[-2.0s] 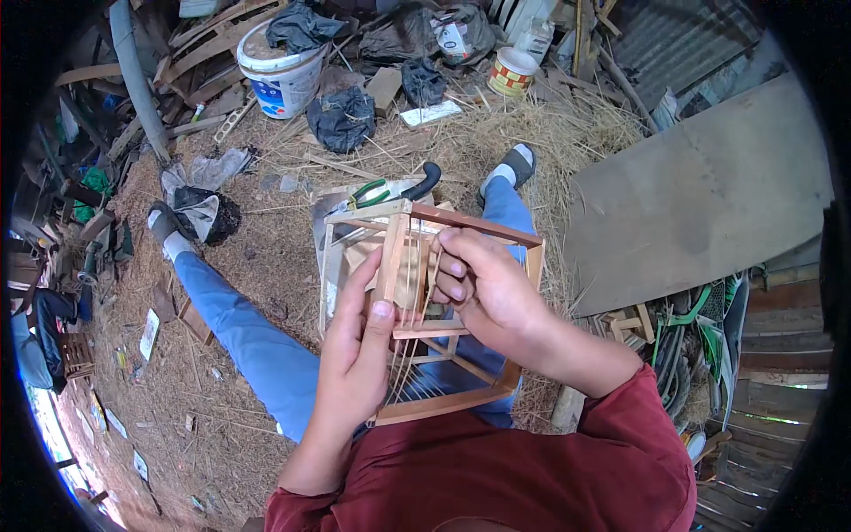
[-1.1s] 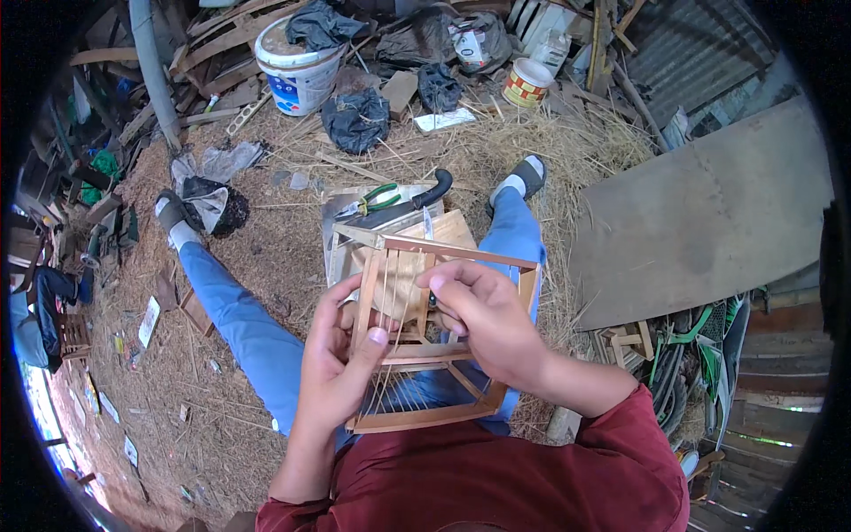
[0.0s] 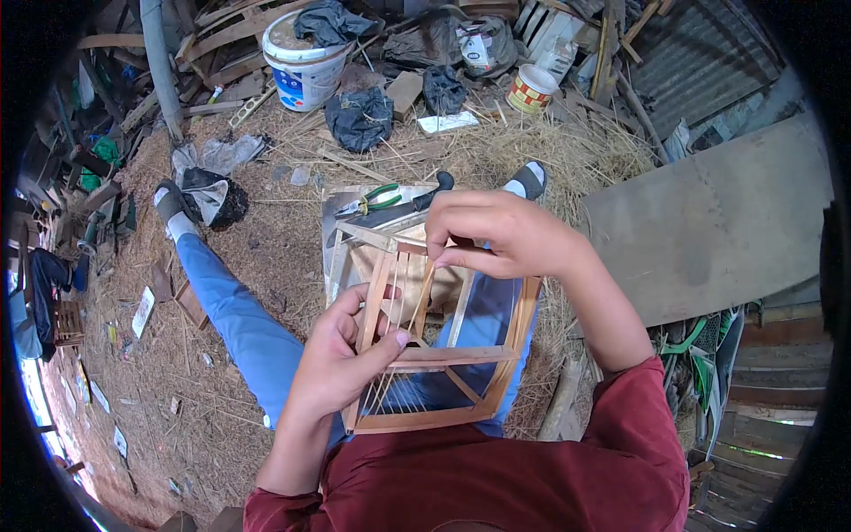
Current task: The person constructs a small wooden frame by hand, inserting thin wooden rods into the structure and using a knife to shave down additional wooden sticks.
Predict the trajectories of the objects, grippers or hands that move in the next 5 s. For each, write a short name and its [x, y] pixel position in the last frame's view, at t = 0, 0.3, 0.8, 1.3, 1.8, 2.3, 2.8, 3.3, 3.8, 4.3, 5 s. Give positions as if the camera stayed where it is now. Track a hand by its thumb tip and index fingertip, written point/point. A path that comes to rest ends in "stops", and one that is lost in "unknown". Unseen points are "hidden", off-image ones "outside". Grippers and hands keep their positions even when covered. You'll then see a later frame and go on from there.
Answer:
wooden cage frame: [432, 330] [430, 326] [428, 327] [428, 325] [414, 328] stops
thin wooden rod: [420, 303] [419, 297] [418, 298] [417, 297] [411, 307] [411, 314] [409, 310] stops
left hand: [406, 332]/[394, 289] [402, 340]/[393, 296] [401, 341]/[394, 297] [402, 338]/[394, 294] [382, 314]/[383, 277] [380, 309]/[392, 280] [380, 307]/[382, 279] [376, 306]/[370, 284] [381, 306]/[365, 299] [388, 304]/[370, 294] [387, 305]/[371, 295]
right hand: [442, 265]/[446, 251] [439, 270]/[447, 251] [440, 278]/[446, 251] [442, 271]/[441, 253] [439, 292]/[428, 276] [433, 302]/[432, 288] [428, 290]/[429, 284] [415, 288]/[414, 280] [425, 282]/[433, 280] [421, 276]/[420, 276] [420, 281]/[419, 279]

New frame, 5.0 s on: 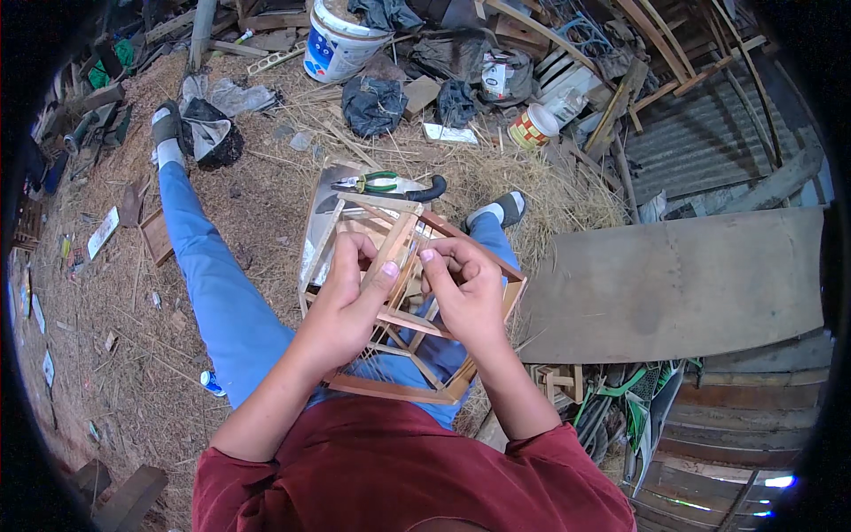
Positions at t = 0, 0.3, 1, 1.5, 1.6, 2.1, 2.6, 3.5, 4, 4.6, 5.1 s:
wooden cage frame: [410, 298] [409, 298] [409, 298] [410, 297] [410, 296] [408, 299] [413, 283] [336, 159] [363, 142] [247, 53] [220, 129]
left hand: [391, 268]/[373, 257] [391, 268]/[372, 256] [393, 268]/[376, 256] [391, 269]/[377, 257] [391, 268]/[377, 256] [382, 271]/[365, 258] [359, 311]/[348, 262] [330, 309]/[256, 209] [366, 411]/[171, 224] [159, 63]/[174, 54] [196, 103]/[201, 104]
right hand: [424, 255]/[420, 254] [422, 255]/[419, 252] [428, 245]/[430, 250] [427, 240]/[432, 247] [427, 240]/[430, 246] [416, 338]/[414, 310] [416, 308]/[410, 287] [468, 295]/[479, 254] [438, 295]/[455, 228] [372, 204]/[362, 172] [338, 233]/[334, 220]

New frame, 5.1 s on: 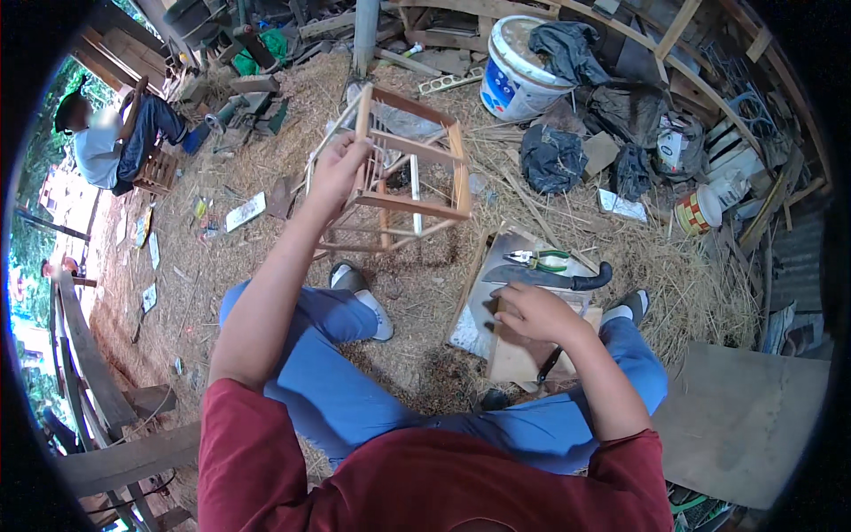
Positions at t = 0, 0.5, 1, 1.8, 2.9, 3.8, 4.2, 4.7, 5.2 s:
wooden cage frame: [392, 170] [387, 168] [387, 184] [373, 193] [355, 205] stops
large black-handled knife: [548, 279] [548, 279] [548, 279] [547, 282] [556, 283] [674, 309] [606, 313] [615, 304] [635, 295]
flat wooden stick: hidden hidden hidden hidden hidden [545, 294] [545, 294] [544, 288] [554, 268]
left hand: [366, 140]/[371, 140] [330, 160]/[352, 162] [334, 172]/[344, 169] [326, 181]/[318, 171] [458, 264]/[457, 252] [474, 281]/[472, 271] [485, 283]/[488, 275] [492, 276]/[491, 270] [503, 201]/[505, 191]
right hand: [501, 314]/[499, 296] [491, 315]/[490, 299] [530, 283]/[535, 270] [585, 282]/[589, 268] [582, 303]/[582, 282] [617, 308]/[613, 324] [575, 328]/[575, 341] [573, 302]/[574, 313] [582, 282]/[585, 297]

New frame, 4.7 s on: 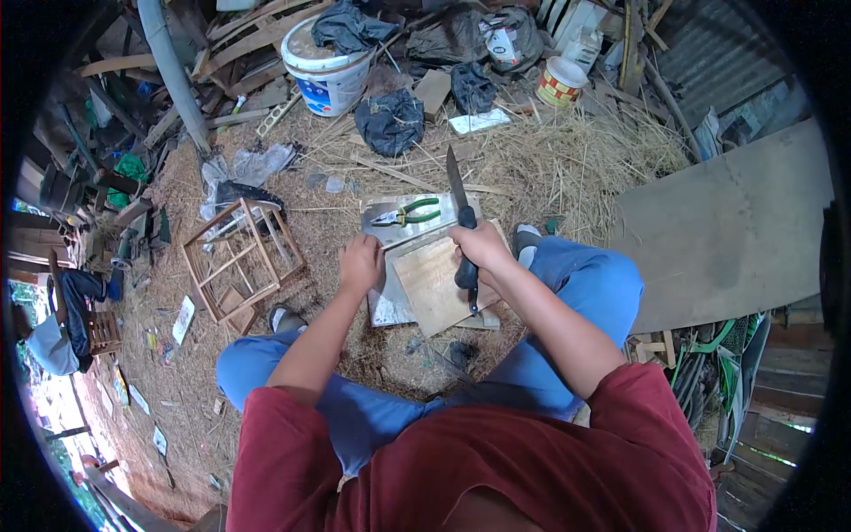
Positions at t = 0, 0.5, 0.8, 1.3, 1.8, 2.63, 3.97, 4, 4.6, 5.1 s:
large black-handled knife: [463, 210] [465, 188] [448, 188] [466, 142] [475, 159] [494, 139] [395, 216] stops
flat wooden stick: [418, 235] [356, 220] [319, 198] [335, 183] [343, 192] [405, 206] [394, 248] stops
left hand: [379, 252]/[375, 248] [315, 193]/[313, 185] [232, 190]/[230, 182] [239, 183]/[236, 176] [254, 182]/[250, 170] [353, 218]/[353, 199] [401, 246]/[391, 242] stops
right hand: [448, 231]/[456, 239] [439, 210]/[453, 220] [429, 209]/[432, 223] [440, 191]/[450, 190] [447, 197]/[458, 197] [456, 193]/[473, 184] [426, 289]/[434, 285] stops

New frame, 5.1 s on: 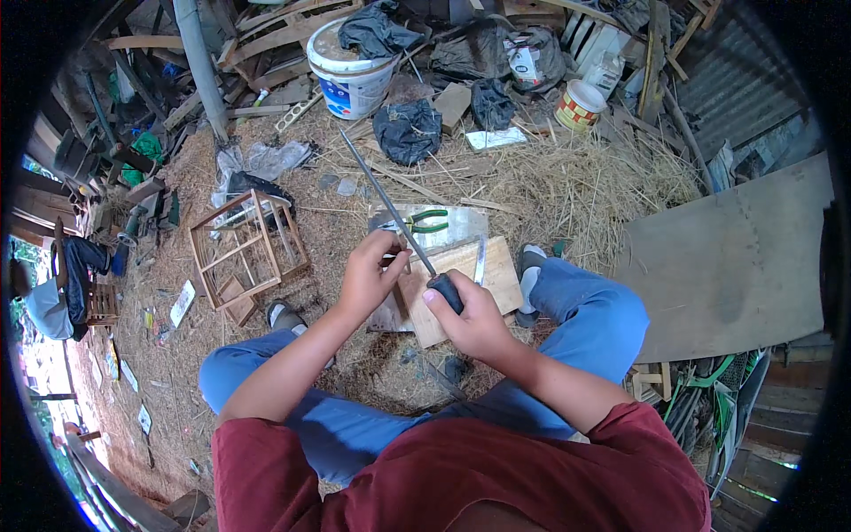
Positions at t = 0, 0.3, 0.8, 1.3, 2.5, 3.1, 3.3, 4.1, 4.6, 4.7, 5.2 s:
large black-handled knife: [399, 222] [397, 224] [406, 230] [378, 279] [389, 290] [419, 291] [390, 298] [417, 302] [435, 305] [429, 302] [412, 293]
flat wooden stick: [403, 257] [402, 258] [395, 263] [394, 287] [394, 281] [391, 284] [392, 286] [389, 282] [384, 280] [384, 277] [391, 276]
left hand: [407, 253]/[398, 249] [406, 255]/[399, 248] [383, 262]/[380, 255] [377, 303]/[377, 296] [370, 300]/[371, 294] [372, 301]/[371, 295] [370, 303]/[370, 297] [378, 292]/[377, 286] [372, 286]/[370, 281] [374, 285]/[369, 279] [388, 276]/[381, 273]
right hand: [427, 295]/[437, 294] [425, 297]/[436, 295] [432, 290]/[428, 296] [412, 330]/[415, 325] [410, 329]/[421, 333] [430, 318]/[440, 330] [421, 328]/[431, 339] [431, 335]/[437, 348] [446, 338]/[453, 351] [439, 339]/[446, 353] [424, 341]/[425, 357]

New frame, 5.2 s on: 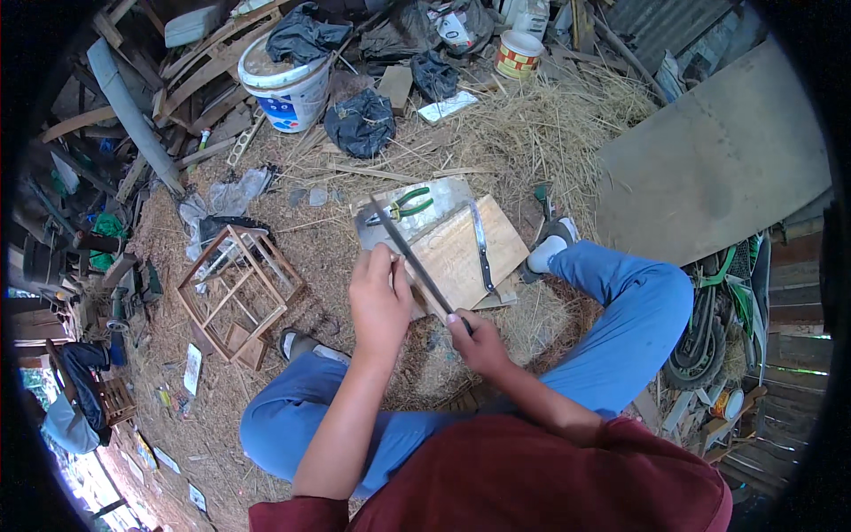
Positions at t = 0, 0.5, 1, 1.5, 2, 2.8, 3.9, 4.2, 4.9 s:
large black-handled knife: [423, 275] [431, 279] [427, 282] [415, 277] [434, 276] [436, 284] [434, 247] [420, 250] hidden
flat wooden stick: [403, 262] [398, 254] [382, 250] [387, 257] [408, 262] [402, 288] [421, 285] [415, 321] hidden
left hand: [400, 263]/[392, 263] [387, 253]/[373, 260] [366, 245]/[356, 245] [378, 257]/[368, 251] [405, 261]/[395, 250] [389, 298]/[383, 300] [384, 280]/[368, 259] [263, 396]/[245, 368] [261, 461]/[258, 453]
right hand: [450, 318]/[456, 334] [453, 319]/[455, 333] [449, 317]/[452, 329] [444, 319]/[446, 328] [454, 309]/[458, 323] [448, 311]/[449, 337] [453, 291]/[466, 280] [432, 280]/[437, 259] [232, 347]/[225, 327]

